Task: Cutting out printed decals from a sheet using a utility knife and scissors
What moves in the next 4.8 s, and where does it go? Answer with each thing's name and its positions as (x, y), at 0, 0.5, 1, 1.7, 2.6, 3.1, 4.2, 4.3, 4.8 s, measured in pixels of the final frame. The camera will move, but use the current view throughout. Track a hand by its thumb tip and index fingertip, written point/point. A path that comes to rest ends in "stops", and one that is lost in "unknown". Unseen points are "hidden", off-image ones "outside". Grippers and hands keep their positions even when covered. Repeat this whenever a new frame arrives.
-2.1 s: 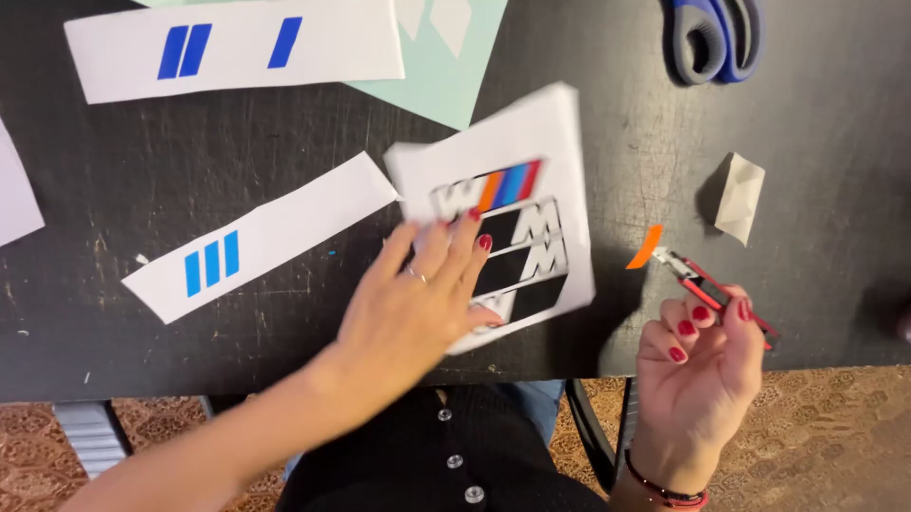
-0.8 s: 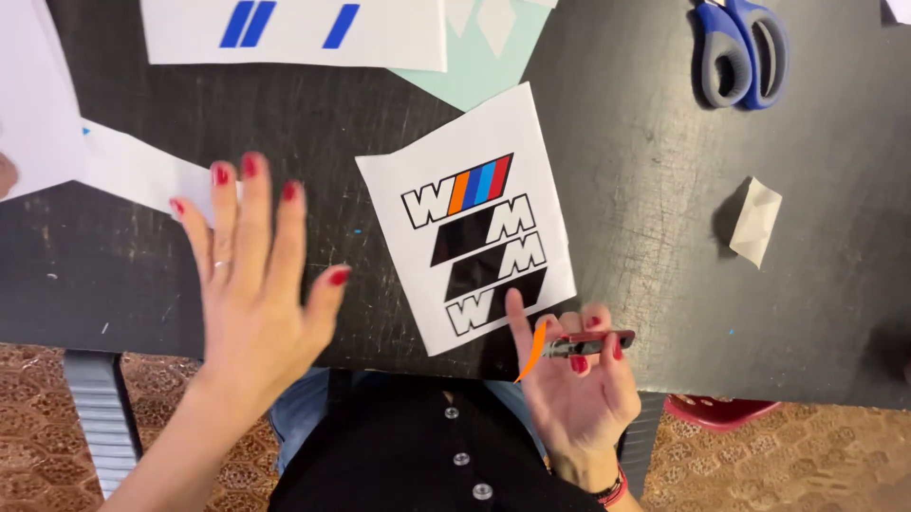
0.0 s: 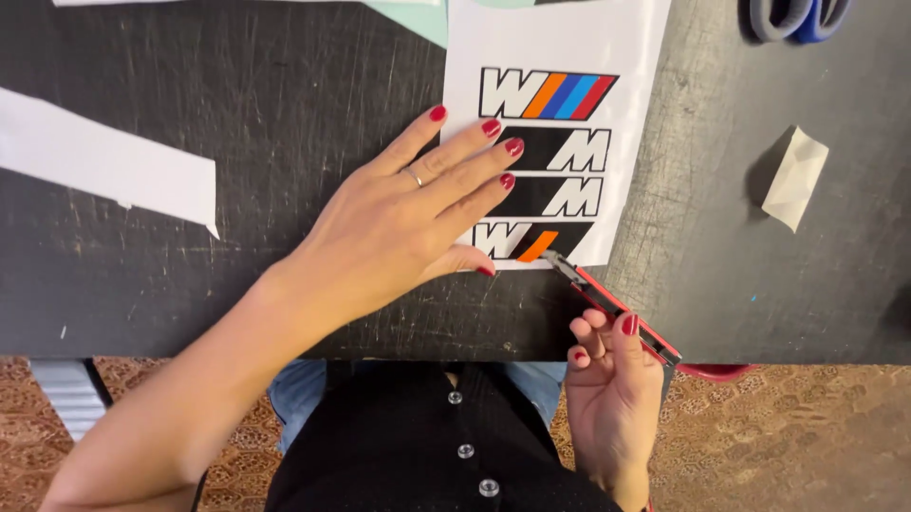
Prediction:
red and black utility knife: (609, 306) (608, 305) (606, 301) (605, 299) (606, 299) (607, 298) (697, 329) (577, 327) (591, 284)
left hand: (491, 262)/(501, 184) (494, 263)/(501, 180) (495, 262)/(501, 180) (495, 261)/(499, 181) (497, 253)/(490, 257) (501, 253)/(487, 265) (496, 256)/(484, 266) stops
right hand: (630, 318)/(605, 316) (625, 312)/(609, 317) (623, 309)/(610, 315) (621, 307)/(609, 313) (623, 310)/(603, 308) (626, 309)/(604, 307) (674, 394)/(669, 393) (561, 337)/(557, 310) (563, 300)/(544, 305)

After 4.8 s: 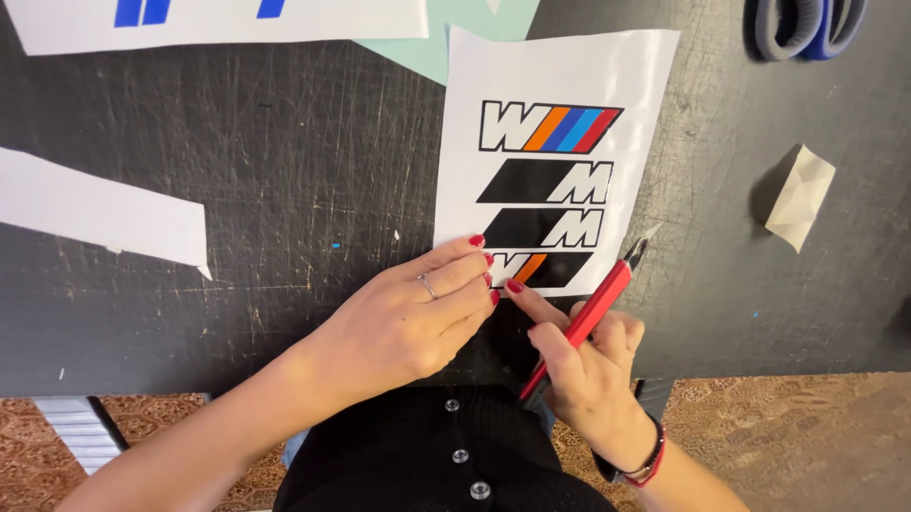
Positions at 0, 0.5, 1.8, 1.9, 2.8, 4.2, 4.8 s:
red and black utility knife: (591, 316) (598, 302) hidden hidden hidden (391, 74) (393, 73)
backing strip with dark blue stripes: (222, 21) (222, 21) (222, 21) (222, 21) (222, 21) (261, 6) (265, 8)
left hand: (488, 292)/(477, 305) (490, 292)/(475, 308) (480, 293)/(472, 303) (483, 295)/(474, 305) (302, 77)/(293, 40) (209, 74)/(179, 45) (214, 71)/(196, 48)
right hand: (563, 332)/(544, 337) (583, 315)/(555, 321) unknown

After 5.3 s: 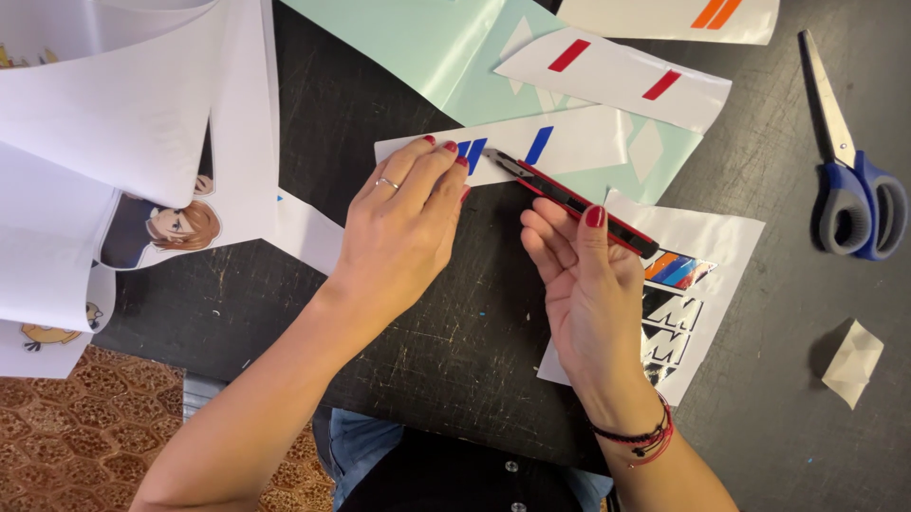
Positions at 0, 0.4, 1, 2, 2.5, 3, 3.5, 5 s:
red and black utility knife: (575, 202) (573, 206) (572, 215) (689, 434) stops
dark blue stripe decal: (474, 155) (474, 160) (477, 153) (633, 377) (627, 370) stops
left hand: (462, 172)/(460, 170) (461, 171)/(457, 171) (482, 220)/(465, 156) (604, 386)/(610, 379) (605, 377)/(613, 364) (605, 376)/(612, 363) (605, 376)/(609, 364) (608, 404)/(625, 357)
right hand: (597, 211)/(546, 210) (595, 215)/(548, 219) (590, 232)/(564, 217) (712, 454)/(692, 453) (710, 452)/(685, 448) stops

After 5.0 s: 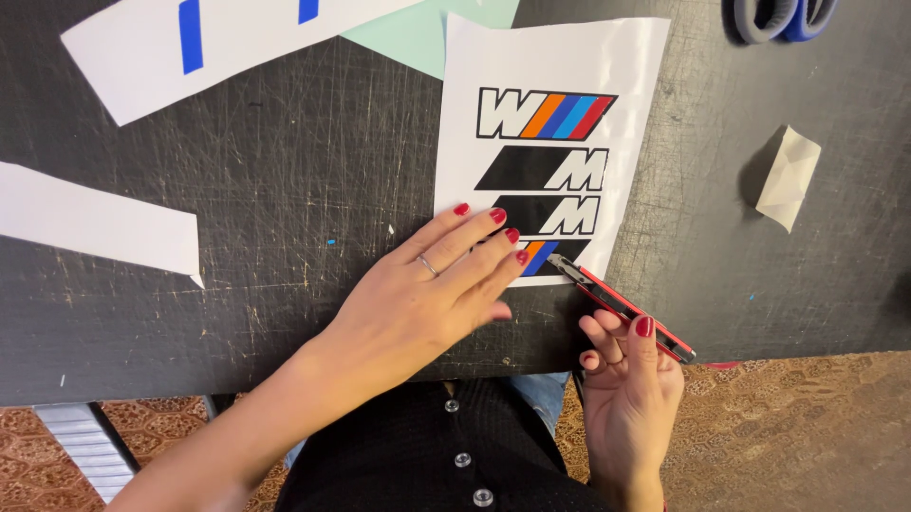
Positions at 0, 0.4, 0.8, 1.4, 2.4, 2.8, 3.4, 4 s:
red and black utility knife: (621, 306) (621, 307) (667, 301) (589, 291) (710, 273) outside (770, 104) (663, 167)
backing strip with light blue stripes: (80, 216) (80, 216) (80, 216) (80, 216) (80, 216) (80, 216) (78, 210) (304, 235)
left hand: (517, 309)/(522, 251) (521, 336)/(536, 253) (518, 333)/(535, 252) (505, 290)/(509, 268) (450, 282)/(468, 268) (228, 77)/outside outside (384, 285)/(361, 249)
right hand: (643, 321)/(620, 318) (644, 320)/(622, 316) (683, 315)/(657, 306) (545, 310)/(564, 338) (764, 388)/(760, 189) outside (812, 107)/(782, 101) (711, 171)/(673, 161)

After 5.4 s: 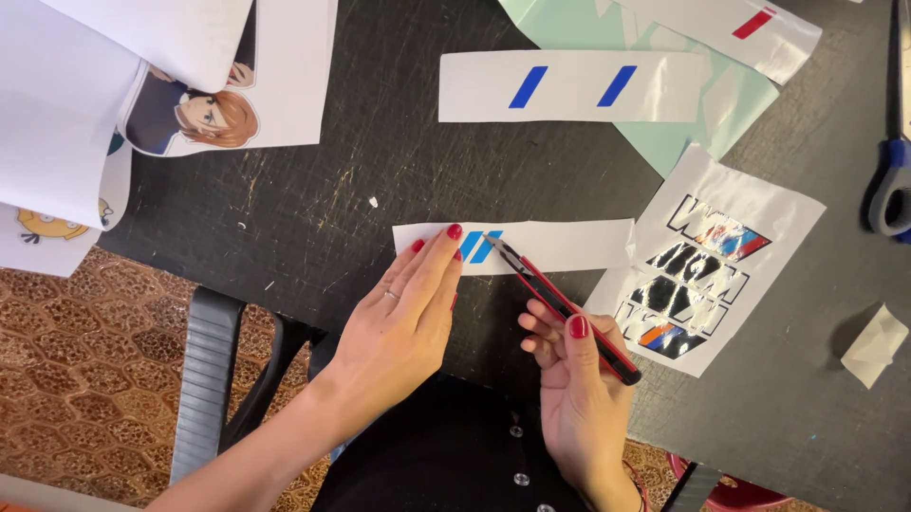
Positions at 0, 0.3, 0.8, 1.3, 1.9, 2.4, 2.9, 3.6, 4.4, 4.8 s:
red and black utility knife: (564, 309) (560, 310) (558, 310) (560, 323) (758, 446) (706, 420) (699, 418) stops
light blue stripe decal: (485, 247) (485, 247) (487, 246) (489, 243) (732, 369) (672, 344) stops
backing strip with light blue stripes: (515, 247) (515, 247) (515, 247) (521, 244) (508, 229) stops
left hand: (455, 281)/(455, 252) (442, 285)/(459, 255) (456, 288)/(457, 249) (462, 293)/(472, 251) (670, 369)/(675, 348) (653, 347)/(669, 334) (653, 343)/(674, 331) stops
right hand: (581, 322)/(570, 324) (575, 324)/(565, 328) (569, 322)/(564, 323) (568, 338)/(561, 340) (772, 464)/(761, 459) (719, 434)/(710, 436) stops

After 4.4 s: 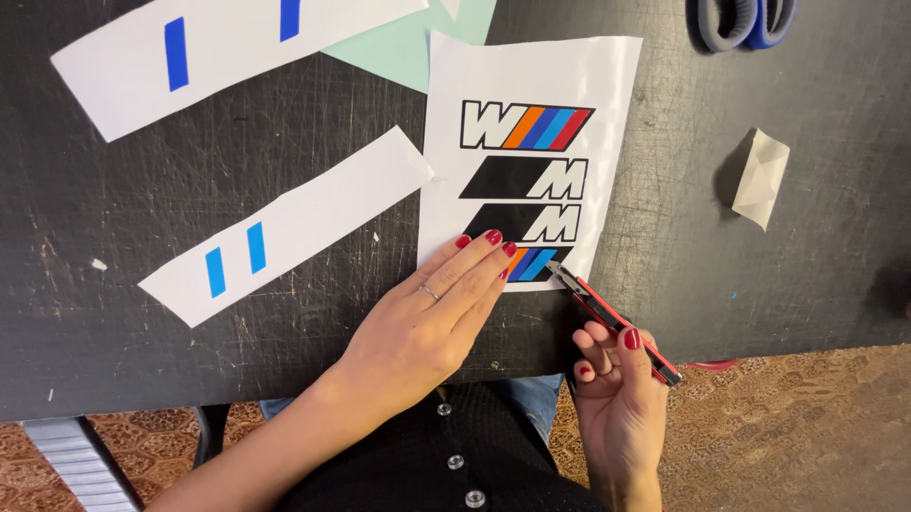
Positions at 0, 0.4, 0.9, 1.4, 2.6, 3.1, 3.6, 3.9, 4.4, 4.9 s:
red and black utility knife: (612, 321) (612, 321) (612, 321) (613, 321) (613, 321) (613, 327) (607, 342) (614, 350) (625, 338) (649, 338)
light blue stripe decal: (537, 265) (538, 265) (538, 264) (538, 262) (534, 265) (535, 273) (530, 281) (530, 282) (534, 273) (558, 281)
left hand: (484, 290)/(508, 270) (483, 290)/(507, 268) (482, 290)/(507, 268) (522, 325)/(522, 265) (512, 307)/(511, 268) (512, 303)/(513, 270) (497, 296)/(511, 271) (494, 292)/(511, 269) (506, 312)/(535, 282) (499, 338)/(536, 294)
right hand: (628, 333)/(625, 339) (628, 333)/(624, 339) (627, 331)/(623, 337) (625, 331)/(621, 336) (628, 333)/(629, 337) (627, 340)/(623, 343) (622, 357)/(616, 356) (628, 368)/(621, 355) (637, 350)/(632, 344) (662, 348)/(653, 349)

